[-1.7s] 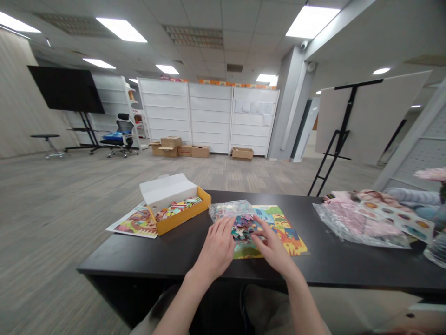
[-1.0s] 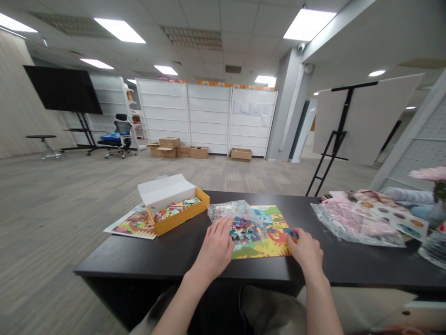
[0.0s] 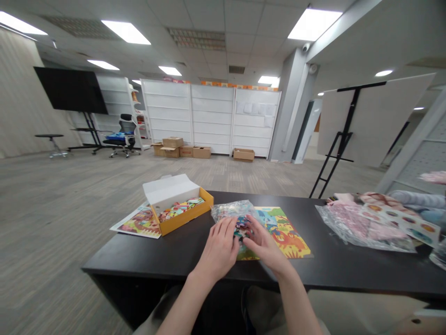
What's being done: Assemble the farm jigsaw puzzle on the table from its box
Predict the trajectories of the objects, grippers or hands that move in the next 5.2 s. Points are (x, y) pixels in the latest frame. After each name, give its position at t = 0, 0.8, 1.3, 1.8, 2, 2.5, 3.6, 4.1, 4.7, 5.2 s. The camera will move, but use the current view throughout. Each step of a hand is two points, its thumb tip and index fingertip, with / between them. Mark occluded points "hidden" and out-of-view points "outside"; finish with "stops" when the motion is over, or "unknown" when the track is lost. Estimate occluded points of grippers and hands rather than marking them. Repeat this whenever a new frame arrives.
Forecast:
small bunch of blue puzzle pieces: hidden (276, 234) (282, 226) (244, 225) (247, 230) hidden hidden hidden hidden hidden
left hand: (235, 238)/(240, 219) (239, 247)/(239, 230) (235, 236)/(236, 221) (231, 238)/(235, 218) (238, 247)/(241, 230) (237, 248)/(241, 229) (233, 239)/(236, 218) (233, 244)/(236, 218) (232, 253)/(236, 249) (231, 222)/(234, 225)
right hand: (244, 238)/(244, 217) (277, 233)/(278, 235) (286, 226)/(288, 227) (250, 230)/(249, 225) (255, 231)/(254, 220) (248, 247)/(246, 238) (242, 235)/(240, 234) (236, 222)/(231, 219) (278, 230)/(277, 234) (247, 251)/(246, 259)

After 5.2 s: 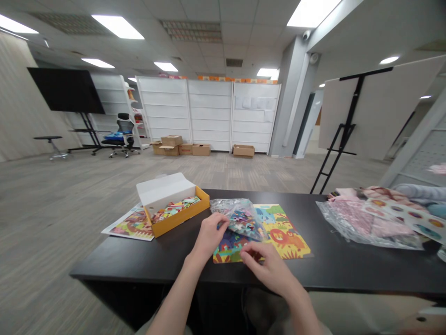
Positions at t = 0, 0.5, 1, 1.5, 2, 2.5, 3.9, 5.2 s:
clear bag of puzzle pieces: (237, 217) (235, 213) (230, 205) stops
dark blue jigsaw section: (231, 247) (231, 247) (231, 247) (236, 248) (242, 251) (241, 251) (246, 252) (256, 252)
small stack of blue puzzle pieces: hidden hidden hidden hidden hidden hidden (238, 244) (242, 222)
left hand: (227, 223)/(230, 225) (227, 226)/(229, 222) (220, 221)/(222, 222) (217, 228)/(219, 225) (237, 261)/(235, 244) (240, 260)/(240, 243) (239, 256)/(244, 238) (235, 240)/(233, 230)
right hand: (243, 253)/(241, 261) (235, 252)/(237, 235) (227, 238)/(230, 224) (238, 250)/(240, 234) (246, 255)/(244, 236) (247, 256)/(242, 246) (245, 237)/(245, 240) (245, 222)/(249, 225)

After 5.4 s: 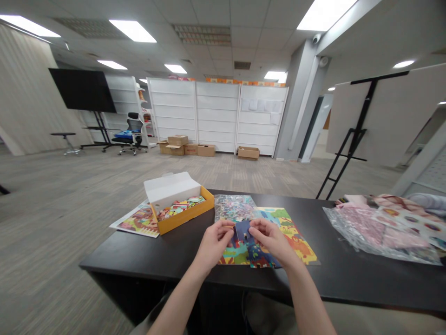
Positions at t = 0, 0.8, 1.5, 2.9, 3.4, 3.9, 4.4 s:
dark blue jigsaw section: (261, 255) (261, 255) (261, 255) (267, 254) (268, 254) (269, 256) (275, 257)
small stack of blue puzzle pieces: (242, 230) (241, 225) (232, 223) hidden hidden hidden hidden
left hand: (238, 231)/(236, 227) (230, 230)/(230, 229) (225, 236)/(228, 214) (253, 255)/(252, 243) (254, 259)/(254, 243) (252, 256)/(252, 242) (250, 253)/(253, 237)
right hand: (248, 228)/(250, 229) (246, 227)/(247, 232) (226, 223)/(223, 216) (262, 251)/(256, 239) (263, 249)/(257, 239) (263, 248)/(257, 240) (254, 241)/(250, 239)

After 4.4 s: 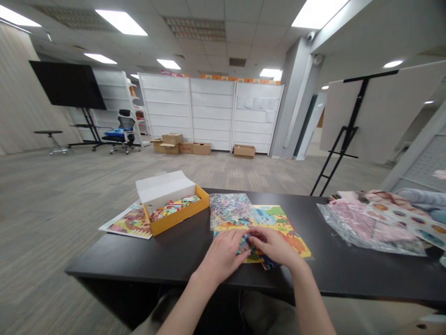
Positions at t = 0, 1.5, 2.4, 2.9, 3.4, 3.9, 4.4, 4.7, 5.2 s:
dark blue jigsaw section: (268, 261) (268, 261) (269, 249) (260, 250) (258, 250) (258, 253) (257, 253) (258, 254) (263, 246)
left hand: (246, 251)/(249, 235) (228, 241)/(226, 212) (268, 271)/(264, 251) (248, 270)/(250, 256) (256, 261)/(254, 247) (254, 265)/(253, 252) (248, 263)/(250, 251) (248, 263)/(249, 253) (247, 258)/(249, 248)
right hand: (250, 239)/(245, 237) (229, 218)/(227, 205) (271, 235)/(268, 235) (259, 247)/(258, 234) (260, 244)/(260, 234) (259, 242)/(256, 235) (259, 250)/(258, 238) (260, 248)/(262, 238) (265, 239)/(268, 240)

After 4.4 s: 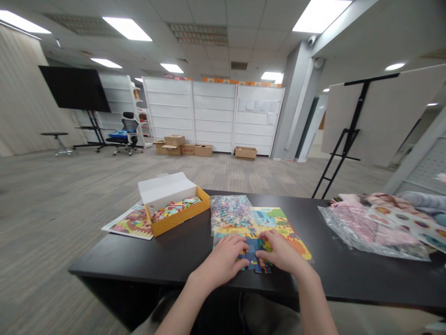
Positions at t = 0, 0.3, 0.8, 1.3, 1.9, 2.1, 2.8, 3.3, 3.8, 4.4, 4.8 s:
dark blue jigsaw section: (256, 255) (257, 255) (261, 248) (263, 246) (257, 239) (256, 239) (246, 247) (242, 244) (242, 244) (242, 245) (237, 242)
left hand: (248, 265)/(250, 253) (248, 265)/(249, 255) (247, 260)/(249, 250) (248, 264)/(246, 252) (250, 246)/(252, 235) (249, 246)/(251, 238) (237, 243)/(240, 245) (237, 253)/(239, 250) (237, 255)/(241, 249) (236, 256)/(242, 242) (234, 251)/(241, 237)
right hand: (259, 252)/(258, 240) (260, 251)/(262, 240) (265, 241)/(268, 242) (266, 242)/(269, 242) (259, 231)/(262, 236) (260, 226)/(266, 238) (248, 244)/(248, 245) (242, 245)/(243, 243) (241, 249)/(245, 243) (241, 250)/(243, 242) (242, 241)/(244, 235)

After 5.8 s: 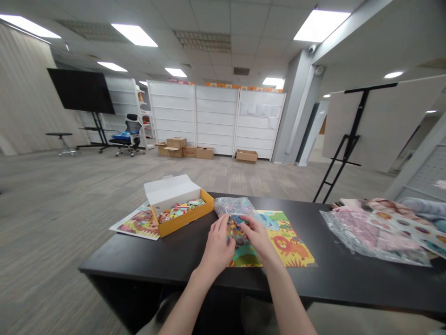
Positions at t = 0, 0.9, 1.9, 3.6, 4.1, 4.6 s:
clear bag of puzzle pieces: (236, 213) (238, 215) (260, 231) (332, 230) stops
empty clear plastic bag: (371, 238) (371, 238) (371, 238) hidden (437, 201) hidden
left hand: (228, 238)/(230, 215) (229, 236)/(232, 239) (273, 255)/(282, 254) (251, 256)/(247, 241) (250, 257)/(246, 241) (248, 267)/(241, 246)
right hand: (239, 223)/(238, 218) (266, 227)/(266, 221) (280, 223)/(287, 221) unknown

